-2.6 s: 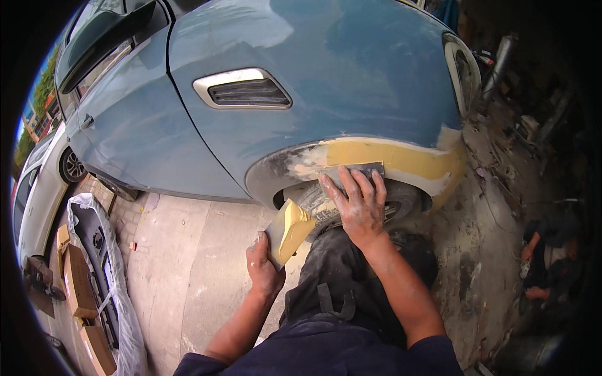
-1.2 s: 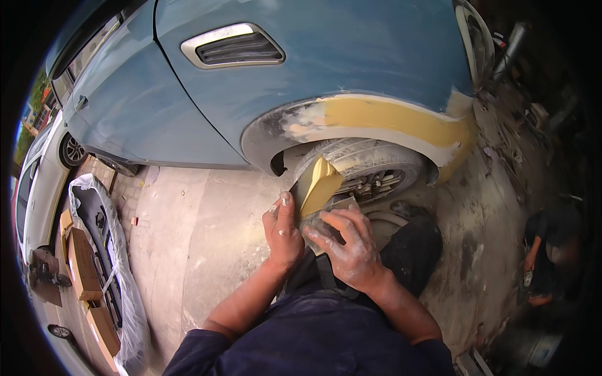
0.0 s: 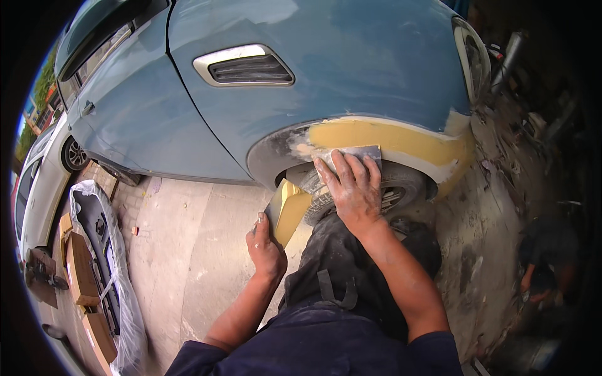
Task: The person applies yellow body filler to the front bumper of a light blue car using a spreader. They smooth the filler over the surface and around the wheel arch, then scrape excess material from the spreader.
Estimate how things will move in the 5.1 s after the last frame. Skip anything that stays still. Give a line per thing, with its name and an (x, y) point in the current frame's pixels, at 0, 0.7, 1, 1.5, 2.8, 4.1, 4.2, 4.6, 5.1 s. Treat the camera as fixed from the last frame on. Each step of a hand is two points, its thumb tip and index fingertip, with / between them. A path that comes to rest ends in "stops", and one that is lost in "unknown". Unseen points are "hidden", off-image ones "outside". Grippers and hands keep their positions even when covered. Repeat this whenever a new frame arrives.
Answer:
gray rectangular filler spreader: (348, 163) (370, 150) (375, 178) (393, 151) (440, 166) (461, 149) (458, 152) (441, 179) (422, 218)
metal putty blade loaded with yellow filler: (287, 211) (289, 214) (290, 215) (292, 214) (307, 211) (317, 216) (317, 217) (326, 214) (355, 223)
left hand: (261, 216)/(275, 212) (259, 217)/(277, 217) (265, 217)/(278, 217) (266, 214)/(281, 218) (279, 209)/(296, 210) (291, 212)/(306, 217) (291, 211)/(305, 217) (299, 208)/(313, 213) (330, 211)/(347, 210)
right hand: (336, 180)/(320, 159) (356, 168)/(342, 146) (364, 190)/(351, 169) (381, 167)/(367, 147) (428, 181)/(423, 165) (458, 163)/(453, 147) (455, 167)/(451, 149) (430, 190)/(428, 175) (422, 228)/(425, 207)

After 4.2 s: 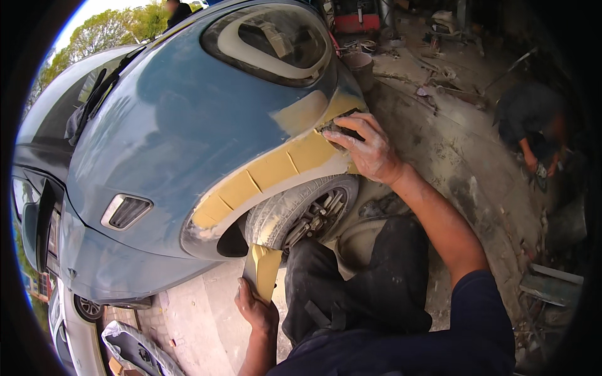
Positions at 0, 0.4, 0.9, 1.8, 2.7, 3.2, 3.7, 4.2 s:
gray rectangular filler spreader: (341, 128) (350, 163) (332, 228) (366, 114) (319, 211) (314, 256) (307, 157) (316, 195)
metal putty blade loaded with yellow filler: (262, 271) (266, 265) (294, 259) (285, 268) (288, 262) (280, 266) (275, 271) (276, 270)
left hand: (238, 280)/(254, 276) (239, 275)/(256, 270) (263, 264)/(280, 252) (253, 271)/(273, 259) (255, 266)/(275, 254) (252, 269)/(268, 256) (243, 275)/(262, 262) (245, 274)/(263, 261)
right hand: (351, 143)/(329, 134) (347, 180)/(330, 172) (339, 237)/(327, 217) (366, 126)/(356, 105) (322, 218)/(307, 203) (323, 257)/(304, 244) (307, 171)/(284, 162) (313, 210)/(292, 204)

